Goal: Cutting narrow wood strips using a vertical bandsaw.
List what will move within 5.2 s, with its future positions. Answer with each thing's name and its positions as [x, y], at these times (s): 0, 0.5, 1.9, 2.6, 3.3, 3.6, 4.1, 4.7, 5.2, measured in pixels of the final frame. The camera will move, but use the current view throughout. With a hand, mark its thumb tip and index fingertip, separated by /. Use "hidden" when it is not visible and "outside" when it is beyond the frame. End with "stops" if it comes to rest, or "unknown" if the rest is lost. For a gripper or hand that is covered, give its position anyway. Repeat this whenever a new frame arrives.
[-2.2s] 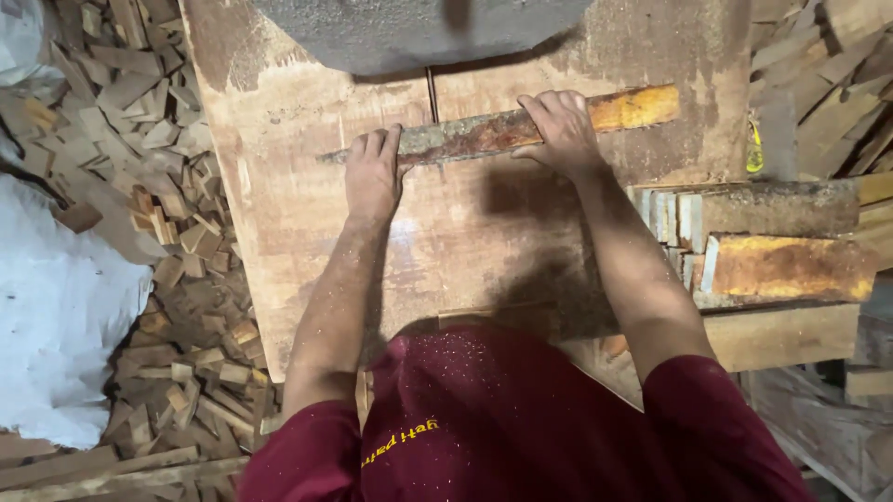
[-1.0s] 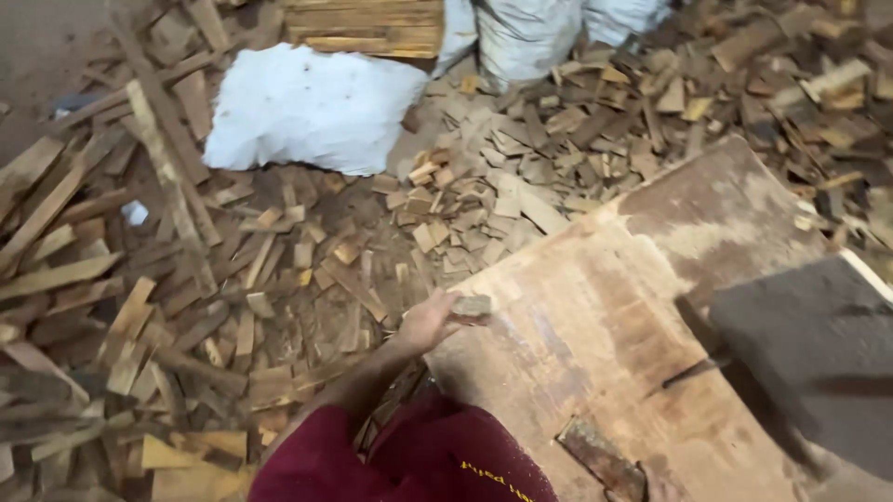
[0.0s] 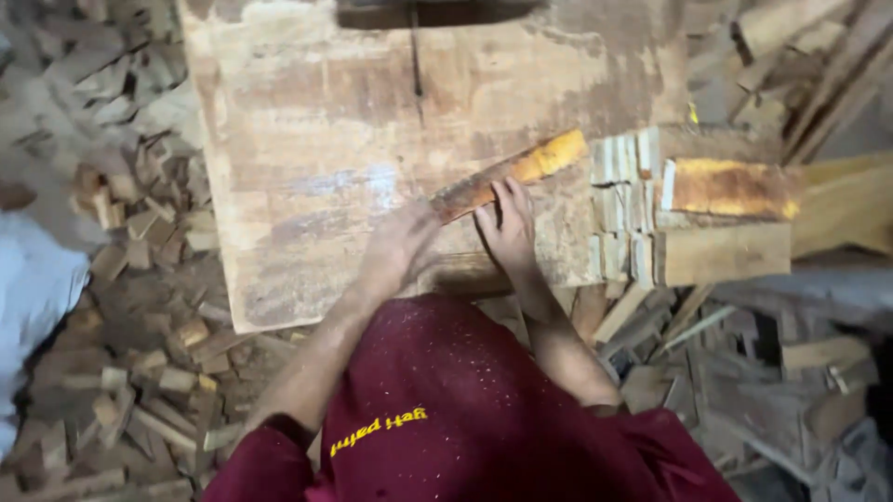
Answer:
orange-brown bark-faced plank: [505, 177] [457, 192] [429, 238] [474, 238] [465, 218] [463, 212] [461, 204] [459, 177] [455, 137]
short pale rectangular wood piece: [472, 280] [538, 207] [574, 193] stops
left hand: [428, 226]/[435, 213] [398, 269]/[386, 231] [440, 336]/[419, 302] [473, 283]/[457, 252] [468, 263]/[457, 228] [467, 258]/[456, 224] [466, 252]/[456, 218] [463, 225]/[452, 192] [466, 254]/[454, 206]
right hand: [479, 212]/[497, 184] [532, 231]/[561, 200] [466, 307]/[446, 299] [480, 338]/[501, 293] [488, 319]/[490, 280] [490, 313]/[490, 275] [487, 305]/[490, 268] [486, 282]/[487, 240] [478, 244]/[480, 200]

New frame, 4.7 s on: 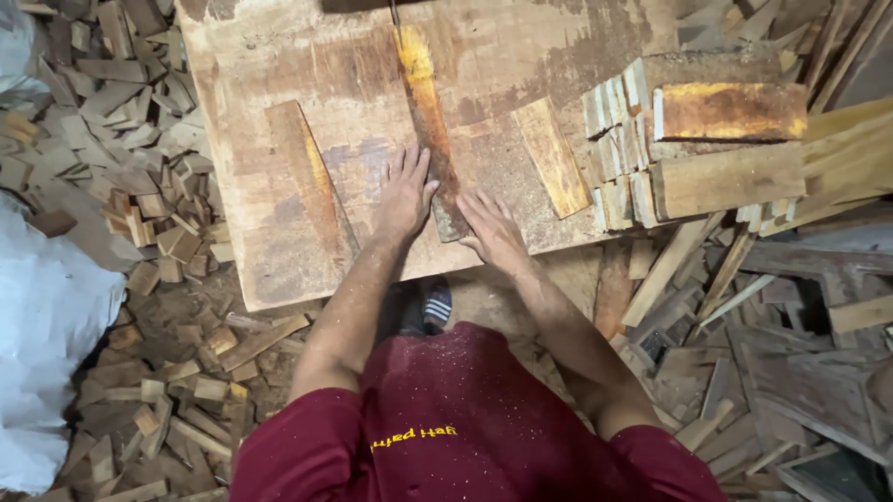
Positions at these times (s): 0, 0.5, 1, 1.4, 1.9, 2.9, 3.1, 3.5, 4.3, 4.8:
orange-brown bark-faced plank: [430, 132] [423, 92] [421, 59] [415, 22] [420, 5] [432, 124] [450, 188] [376, 223] hidden hidden
tapered plank with yellow streak and bark edge: [311, 188] [311, 188] [311, 188] [311, 188] [311, 188] [311, 188] [311, 188] [311, 188] [311, 188] [342, 189]
left hand: [437, 184]/[424, 150] [442, 214]/[427, 164] [435, 157]/[418, 113] [431, 121]/[413, 80] [405, 116]/[385, 87] [436, 224]/[414, 196] [472, 249]/[444, 203] [378, 286]/[367, 258] [290, 282]/[254, 270] [386, 279]/[360, 254]
right hand: [464, 242]/[461, 197] [454, 204]/[453, 157] [445, 155]/[444, 104] [441, 120]/[440, 68] [439, 78]/[437, 26] [455, 234]/[451, 193] [471, 312]/[474, 273] [459, 311]/[456, 285] [453, 299]/[449, 273] [396, 275]/[398, 242]

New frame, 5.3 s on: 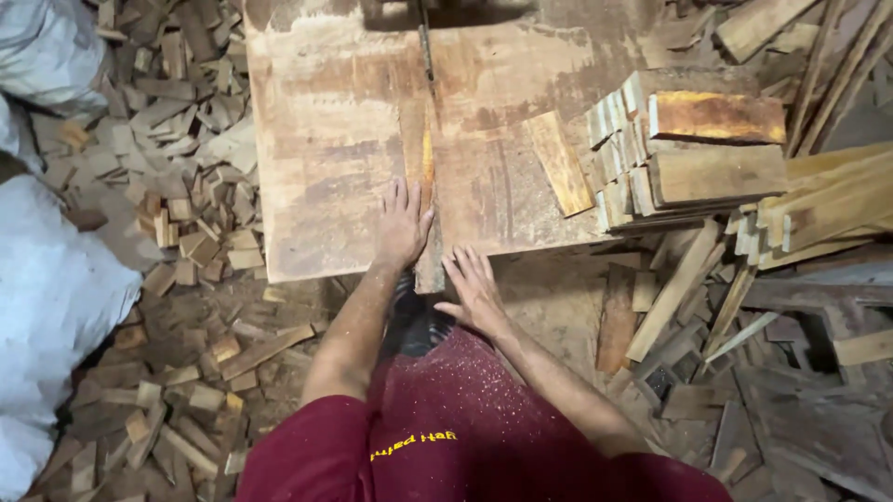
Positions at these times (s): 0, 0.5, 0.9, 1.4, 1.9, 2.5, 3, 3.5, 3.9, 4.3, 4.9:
tapered plank with yellow streak and bark edge: [423, 191] [430, 171] [428, 161] [428, 152] [429, 141] [427, 117] [427, 106] [424, 96] [425, 91] [426, 104] [435, 143]
left hand: [431, 213]/[414, 184] [434, 188]/[423, 161] [434, 180]/[422, 153] [433, 171]/[422, 145] [433, 157]/[423, 132] [429, 135]/[421, 109] [426, 118]/[419, 94] [423, 106]/[414, 81] [420, 95]/[412, 72] [425, 111]/[414, 86] [435, 153]/[424, 128]
right hand: [438, 305]/[445, 255] [442, 274]/[446, 227] [444, 264]/[448, 218] [442, 256]/[446, 208] [441, 244]/[446, 197] [441, 218]/[444, 171] [437, 207]/[441, 158] [435, 193]/[440, 145] [436, 184]/[438, 137] [439, 198]/[442, 150] [453, 244]/[455, 196]

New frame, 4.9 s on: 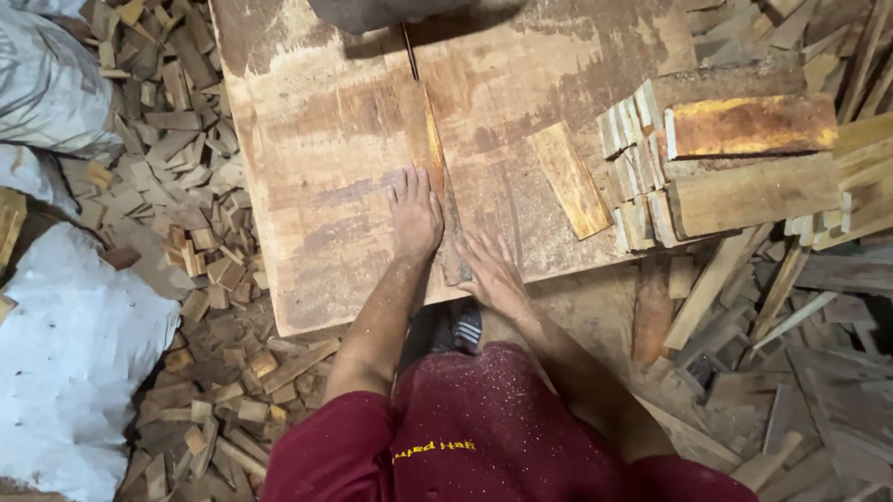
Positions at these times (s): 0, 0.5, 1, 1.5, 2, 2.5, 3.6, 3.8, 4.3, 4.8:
tapered plank with yellow streak and bark edge: [434, 181] [424, 139] [419, 111] [420, 95] [415, 75] [412, 48] [411, 162] [406, 173] [413, 255] outside
left hand: [434, 194]/[420, 168] [424, 157]/[411, 131] [416, 118]/[404, 92] [427, 111]/[410, 87] [431, 165]/[423, 133] [421, 119]/[414, 89] [423, 269]/[397, 231] [420, 256]/[387, 236] [432, 332]/[432, 313] [30, 278]/[40, 302]
right hand: [460, 290]/[457, 241] [449, 251]/[447, 205] [442, 214]/[440, 165] [439, 196]/[439, 146] [437, 170]/[448, 119] [440, 149]/[455, 112] [467, 183]/[468, 163] [466, 191]/[465, 171] [478, 187]/[476, 170] [492, 166]/[493, 151]

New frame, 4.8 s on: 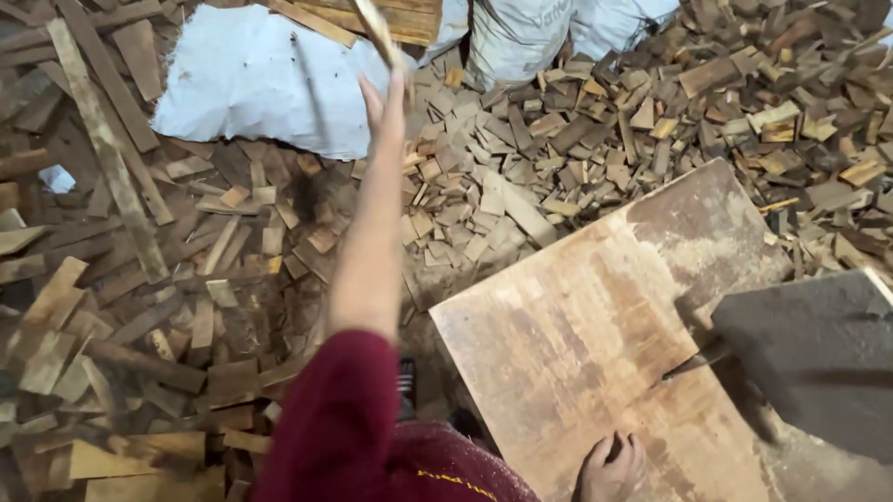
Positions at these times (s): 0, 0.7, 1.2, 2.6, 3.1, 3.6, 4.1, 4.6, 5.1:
short pale rectangular wood piece: outside outside outside outside outside outside outside outside [572, 462]
tapered brown plank with dark bark edge: [341, 281] [341, 281] [341, 281] [341, 281] [341, 281] [341, 281] [267, 225] [379, 307] [523, 376]
left hand: [395, 74]/[362, 72] [361, 431]/[347, 413] [402, 431]/[394, 414] [306, 436]/[305, 435] [328, 410]/[311, 407] [320, 395]/[306, 393] [315, 395]/[306, 393] [386, 312]/[391, 295] [504, 358]/[514, 334]
right hand: [607, 439]/[620, 433] [608, 441]/[622, 433] [627, 450]/[647, 454] [393, 329]/[398, 306] [366, 325]/[380, 301] [307, 240]/[315, 218] [318, 280]/[292, 291] [389, 397]/[369, 405] [549, 465]/[582, 464]

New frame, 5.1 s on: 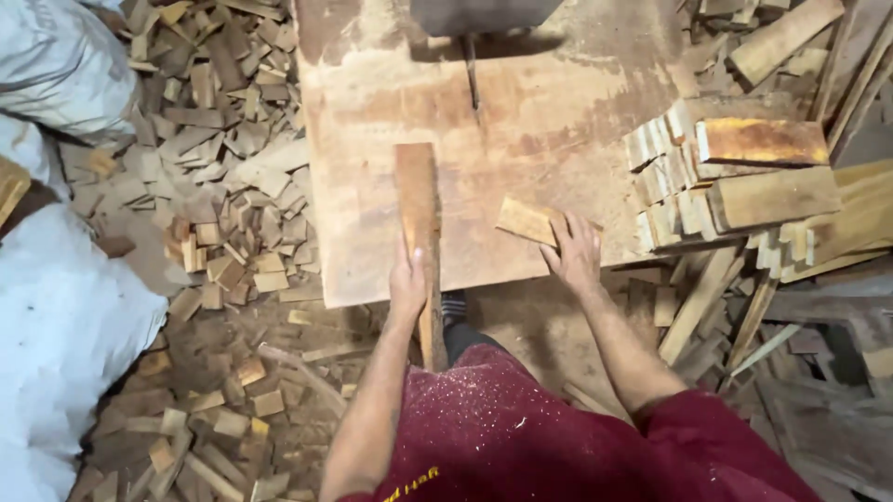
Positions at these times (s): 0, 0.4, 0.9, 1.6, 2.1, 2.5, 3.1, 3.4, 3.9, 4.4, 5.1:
short pale rectangular wood piece: [547, 226] [602, 187] stops
tapered brown plank with dark bark edge: [421, 251] [487, 208] [500, 187] [490, 190] [487, 182] [489, 160] [489, 132] [488, 119] [485, 99] [479, 73] [476, 36]
left hand: [416, 249]/[398, 227] [481, 220]/[467, 196] [494, 228]/[481, 200] [488, 224]/[476, 198] [487, 216]/[476, 189] [487, 198]/[477, 172] [507, 257]/[487, 218] [504, 253]/[490, 204] [466, 209]/[486, 178] [487, 196]/[479, 150] [477, 143]/[471, 98]
right hand: [542, 248]/[554, 216] [548, 242]/[561, 214] [500, 316]/[504, 263] [496, 302]/[495, 272] [492, 315]/[491, 273] [491, 292]/[492, 247] [491, 272]/[496, 225] [493, 263]/[495, 219] [498, 227]/[492, 180] [487, 193]/[488, 148] [478, 139]/[491, 115]

